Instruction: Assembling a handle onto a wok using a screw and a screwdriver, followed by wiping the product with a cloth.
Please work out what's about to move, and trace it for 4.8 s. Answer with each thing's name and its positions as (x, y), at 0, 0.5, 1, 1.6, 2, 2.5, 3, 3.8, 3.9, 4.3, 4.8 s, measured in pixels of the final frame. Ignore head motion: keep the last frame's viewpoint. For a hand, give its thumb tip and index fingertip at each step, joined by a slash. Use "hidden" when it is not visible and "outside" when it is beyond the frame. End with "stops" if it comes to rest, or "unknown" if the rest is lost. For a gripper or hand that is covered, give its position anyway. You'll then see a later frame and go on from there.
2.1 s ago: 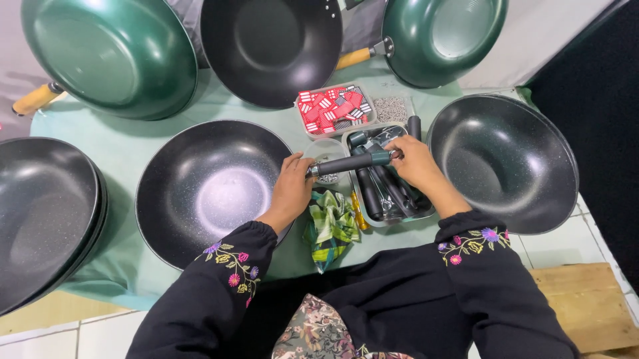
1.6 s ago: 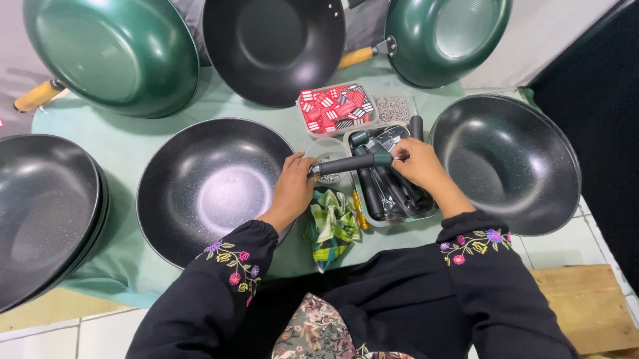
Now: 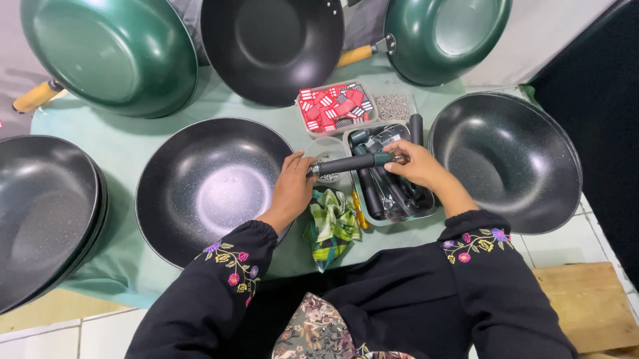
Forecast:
right hand: (387, 168)/(385, 150) (394, 158)/(387, 149) (395, 154)/(388, 151) (396, 165)/(387, 152) (398, 159)/(384, 147) (394, 155)/(391, 152) (395, 148)/(389, 148) (398, 159)/(390, 144) (397, 158)/(389, 147) (394, 151)/(391, 150) (395, 156)/(389, 146)

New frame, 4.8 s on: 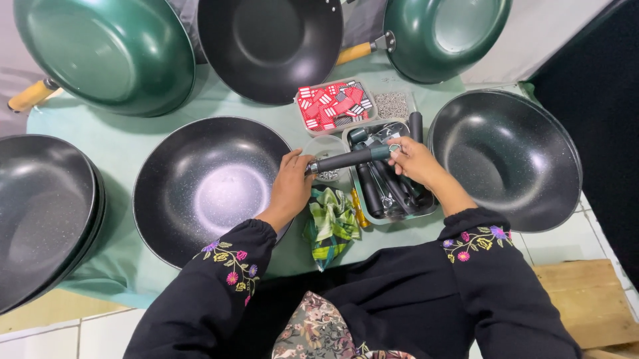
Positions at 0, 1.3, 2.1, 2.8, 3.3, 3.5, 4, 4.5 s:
right hand: (395, 154)/(388, 144) (385, 158)/(384, 143) (395, 159)/(389, 142) (392, 148)/(390, 143) (396, 157)/(391, 143) (394, 147)/(392, 158) (395, 152)/(390, 144) (393, 149)/(390, 149)

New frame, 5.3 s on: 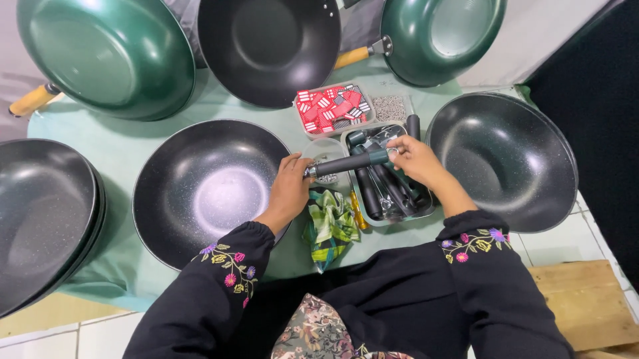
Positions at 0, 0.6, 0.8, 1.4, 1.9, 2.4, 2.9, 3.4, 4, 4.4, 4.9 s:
right hand: (393, 156)/(389, 147) (391, 147)/(391, 156) (391, 148)/(389, 147) (392, 150)/(391, 161) (394, 163)/(391, 144) (392, 158)/(388, 143) (391, 150)/(388, 151) (394, 158)/(390, 143) (393, 148)/(390, 152) (393, 162)/(388, 143) (390, 149)/(390, 160)

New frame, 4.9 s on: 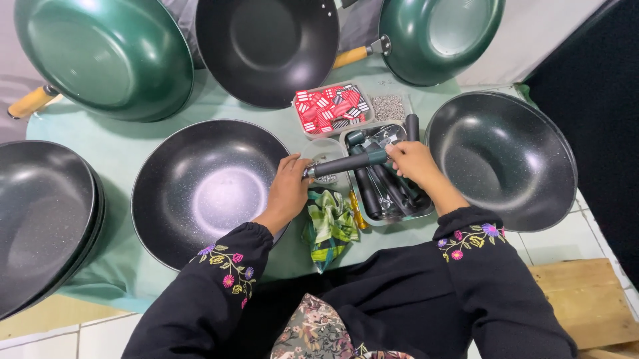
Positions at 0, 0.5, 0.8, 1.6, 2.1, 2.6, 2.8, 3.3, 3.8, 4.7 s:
black wok handle with green end cap: (348, 163) (348, 161) (348, 160) (348, 162) (349, 162) (351, 163) (364, 157) stops
left hand: (309, 181)/(309, 164) (309, 179)/(309, 163) (309, 180)/(309, 163) (311, 179)/(310, 162) (310, 180)/(309, 166) (316, 162)/(313, 153) (337, 127)/(337, 120) (380, 119)/(384, 99) (378, 124)/(379, 104) (367, 87)/(369, 87)
right hand: (389, 148)/(389, 160) (392, 163)/(387, 144) (390, 153)/(385, 145) (387, 146)/(388, 162) (388, 145)/(387, 154) (388, 125)/(388, 123) (392, 99)/(391, 97) (393, 101)/(391, 105) (394, 104)/(390, 110) (373, 73)/(372, 73)

